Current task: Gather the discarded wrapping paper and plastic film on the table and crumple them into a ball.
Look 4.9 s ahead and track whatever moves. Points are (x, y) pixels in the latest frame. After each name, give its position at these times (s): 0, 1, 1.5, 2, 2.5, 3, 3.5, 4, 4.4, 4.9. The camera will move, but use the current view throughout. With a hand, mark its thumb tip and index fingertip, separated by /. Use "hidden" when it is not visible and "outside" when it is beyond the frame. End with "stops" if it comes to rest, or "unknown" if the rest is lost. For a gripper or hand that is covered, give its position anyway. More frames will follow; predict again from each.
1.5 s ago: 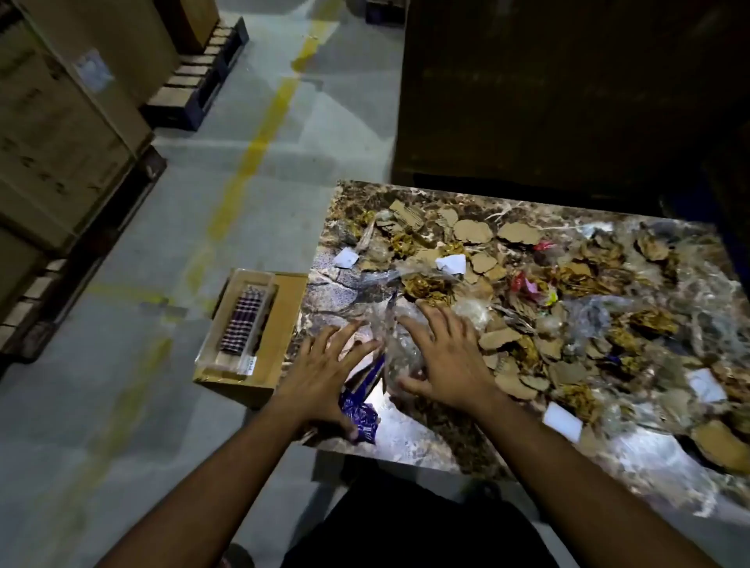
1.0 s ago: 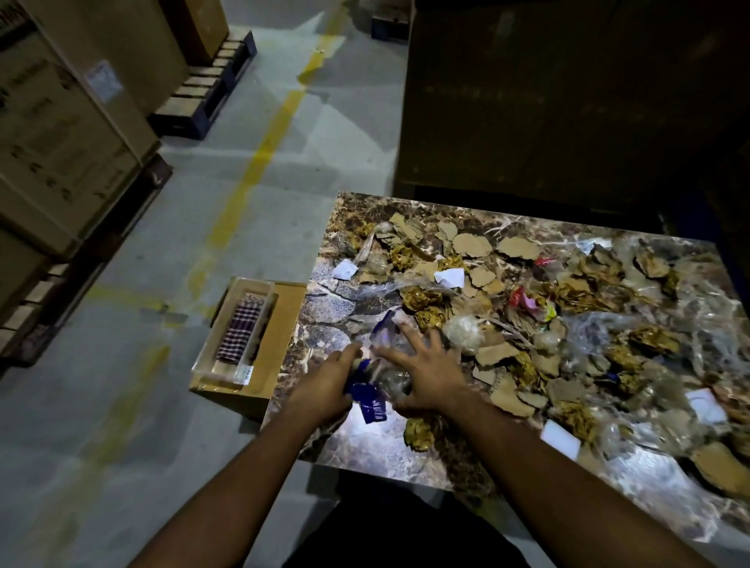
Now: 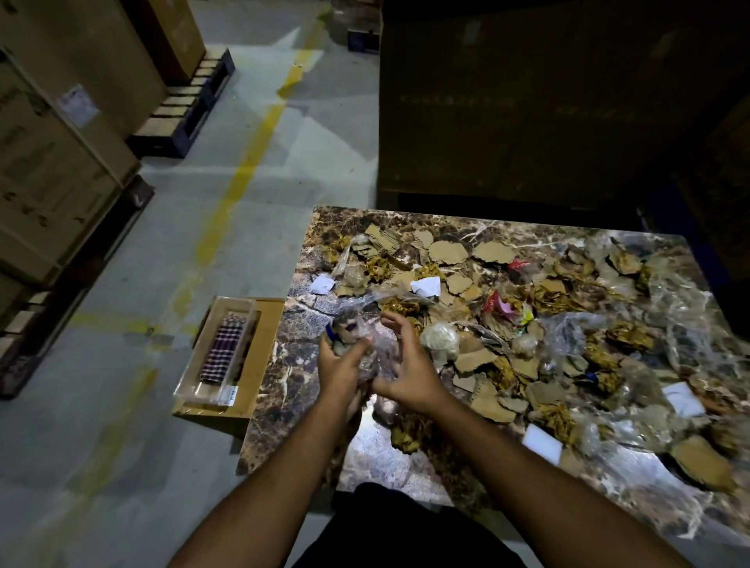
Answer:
blue foil wrapper: (333, 334) (332, 348) (367, 330) (514, 296) hidden hidden hidden hidden hidden hidden
bundle of clear plastic film and paper scraps: (370, 349) (374, 369) (406, 351) (527, 304) (515, 327) (533, 324) (535, 310) (535, 310) (535, 310) (526, 332)
crumpled brown paper ball: (405, 437) (401, 359) hidden hidden hidden hidden hidden hidden hidden hidden
wad of tan paper and film scraps: (373, 255) (373, 255) (373, 255) (373, 255) (373, 255) (373, 255) (373, 255) (354, 269) (357, 276) (420, 240)
left hand: (371, 339)/(346, 326) (360, 353)/(339, 345) (381, 340)/(402, 341) (508, 275)/(529, 284) (531, 336)/(514, 310) (525, 307)/(503, 283) (401, 271)/(390, 250) (343, 293)/(336, 244) (341, 284)/(352, 263) (405, 253)/(410, 230)
right hand: (369, 384)/(379, 315) (394, 367)/(389, 340) (383, 350)/(401, 318) (520, 304)/(530, 278) (517, 340)/(527, 280) (585, 269)/(570, 245) (431, 251)/(426, 230) (360, 294)/(344, 239) (359, 294)/(354, 263) (422, 255)/(422, 229)

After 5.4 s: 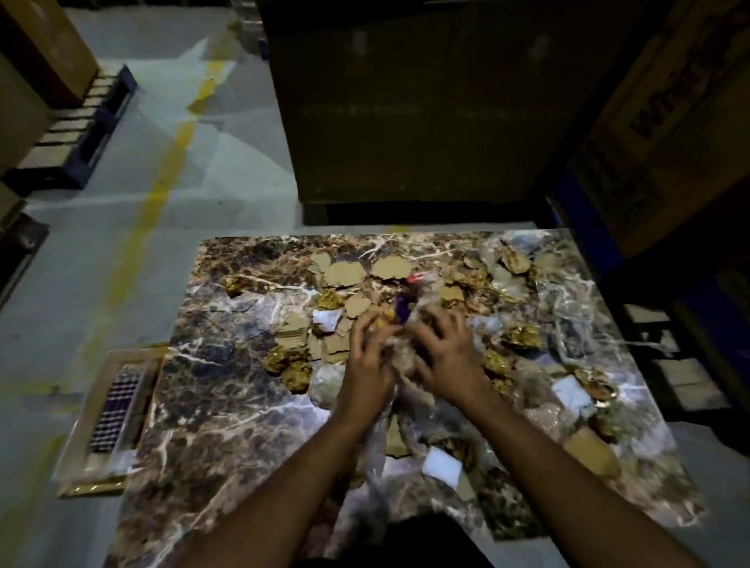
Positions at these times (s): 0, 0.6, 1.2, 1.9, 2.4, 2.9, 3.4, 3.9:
bundle of clear plastic film and paper scraps: (408, 381) (427, 400) stops
white paper scrap: (327, 319) (327, 319) (329, 321) hidden hidden (351, 397) hidden hidden
crumpled golden-brown paper: (288, 367) (288, 367) (288, 367) (278, 367) (289, 348) (402, 298) (421, 343) (432, 352)
left hand: (388, 355)/(399, 327) (391, 355)/(391, 324) (320, 335)/(323, 312) (244, 314)/(254, 310) (265, 358)/(276, 332) (323, 325)/(335, 302) (391, 362)/(391, 319) (389, 367)/(392, 322)
right hand: (419, 361)/(410, 323) (424, 374)/(414, 326) (387, 315)/(379, 295) (288, 392)/(267, 327) (290, 364)/(280, 334) (398, 328)/(403, 291) (414, 380)/(422, 310) (446, 375)/(434, 298)

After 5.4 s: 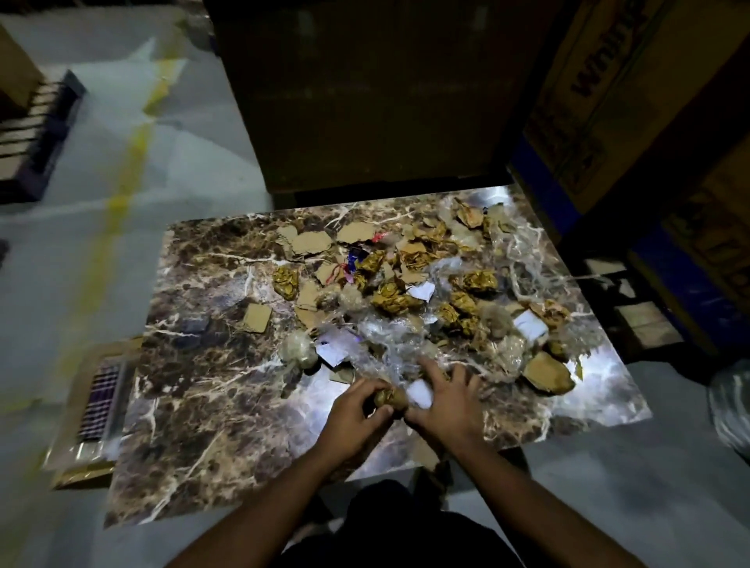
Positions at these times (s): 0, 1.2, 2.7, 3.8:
bundle of clear plastic film and paper scraps: (393, 342) (395, 307) stops
white foam rectangle: (418, 394) (396, 262) (406, 280) (419, 272)
left hand: (390, 407)/(396, 390) (377, 287)/(372, 270) (413, 425)/(411, 388) (417, 285)/(408, 265)
right hand: (405, 407)/(423, 357) (396, 284)/(373, 236) (427, 289)/(424, 244) (381, 314)/(389, 275)

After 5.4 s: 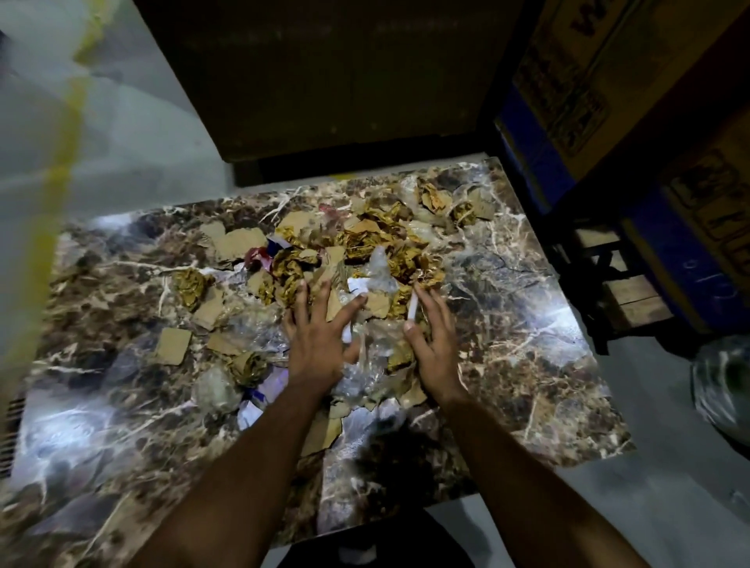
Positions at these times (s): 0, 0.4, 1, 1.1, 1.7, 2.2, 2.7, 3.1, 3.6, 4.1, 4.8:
bundle of clear plastic film and paper scraps: (369, 357) (327, 331) (303, 336) (299, 333) (321, 336) (300, 344) (321, 323) (317, 322) (326, 333) (323, 330) (324, 322)
white folded square: (412, 307) (325, 295) (310, 297) (311, 297) (314, 297) hidden hidden hidden hidden hidden hidden
clear plastic wad: (216, 390) (216, 390) (221, 397) (222, 398) (227, 405) (273, 370) (321, 318) hidden hidden hidden hidden
right hand: (407, 318)/(417, 284) (320, 308)/(323, 275) (309, 332)/(310, 294) (310, 333)/(312, 294) (310, 330)/(316, 293) (310, 329)/(312, 292) (318, 313)/(315, 290) (303, 312)/(303, 279) (301, 327)/(304, 295) (305, 327)/(305, 294) (313, 307)/(315, 270)

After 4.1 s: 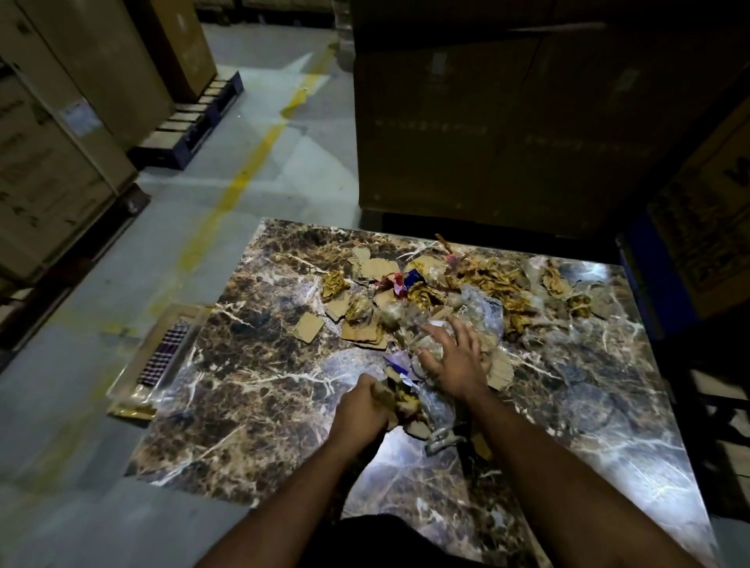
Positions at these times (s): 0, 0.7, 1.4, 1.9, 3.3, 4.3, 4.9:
bundle of clear plastic film and paper scraps: (431, 357) (438, 349) (435, 346) (413, 344) (420, 340) stops
pink, red and yellow wrapper: (394, 283) (394, 283) (394, 283) (394, 283) (394, 283) (409, 287) (401, 264)
crumpled golden paper ball: (333, 285) (333, 285) (333, 285) (377, 314) hidden hidden hidden
left hand: (387, 405)/(380, 395) (428, 343)/(421, 339) (333, 298)/(324, 282) (377, 309)/(379, 288) (408, 315)/(418, 309) (408, 296)/(409, 285) (411, 327)/(416, 305)
right hand: (418, 349)/(425, 323) (438, 333)/(443, 306) (420, 345)/(430, 317) (418, 346)/(429, 319) (397, 367)/(432, 308) (394, 365)/(409, 322) (399, 369)/(430, 299)

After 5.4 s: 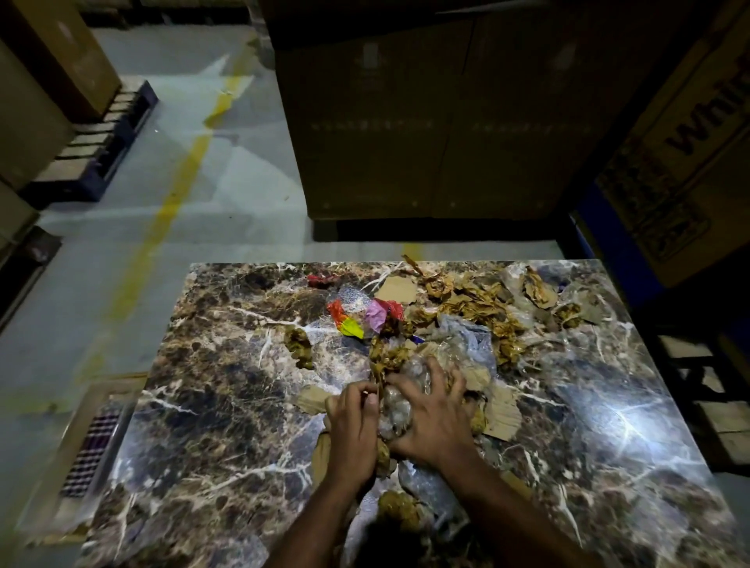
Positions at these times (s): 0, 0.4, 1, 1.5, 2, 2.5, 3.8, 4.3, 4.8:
bundle of clear plastic film and paper scraps: (398, 404) (401, 403) (399, 407) (415, 403) (446, 401) (455, 385) (397, 403) (393, 394) (417, 384)
pink, red and yellow wrapper: (367, 316) (367, 316) (399, 377) (435, 415) (449, 418) (449, 414) (390, 441) (353, 381) (375, 409)
heap of crumpled brown wrapping paper: (472, 305) (472, 305) (472, 305) (472, 305) (472, 305) (472, 305) (376, 361) (375, 362) (389, 367)
left hand: (372, 395)/(380, 394) (318, 313)/(316, 304) (382, 358)/(387, 340) (423, 405)/(408, 361) (431, 406)/(419, 367) (429, 404)/(423, 370) (399, 433)/(372, 394) (334, 387)/(350, 361) (432, 287)/(441, 253)
right hand: (385, 441)/(391, 371) (382, 444)/(392, 370) (377, 438)/(402, 363) (389, 476)/(393, 413) (512, 359)/(509, 330) (535, 277)/(532, 256) (400, 414)/(396, 366) (389, 417)/(394, 382) (385, 421)/(393, 389)

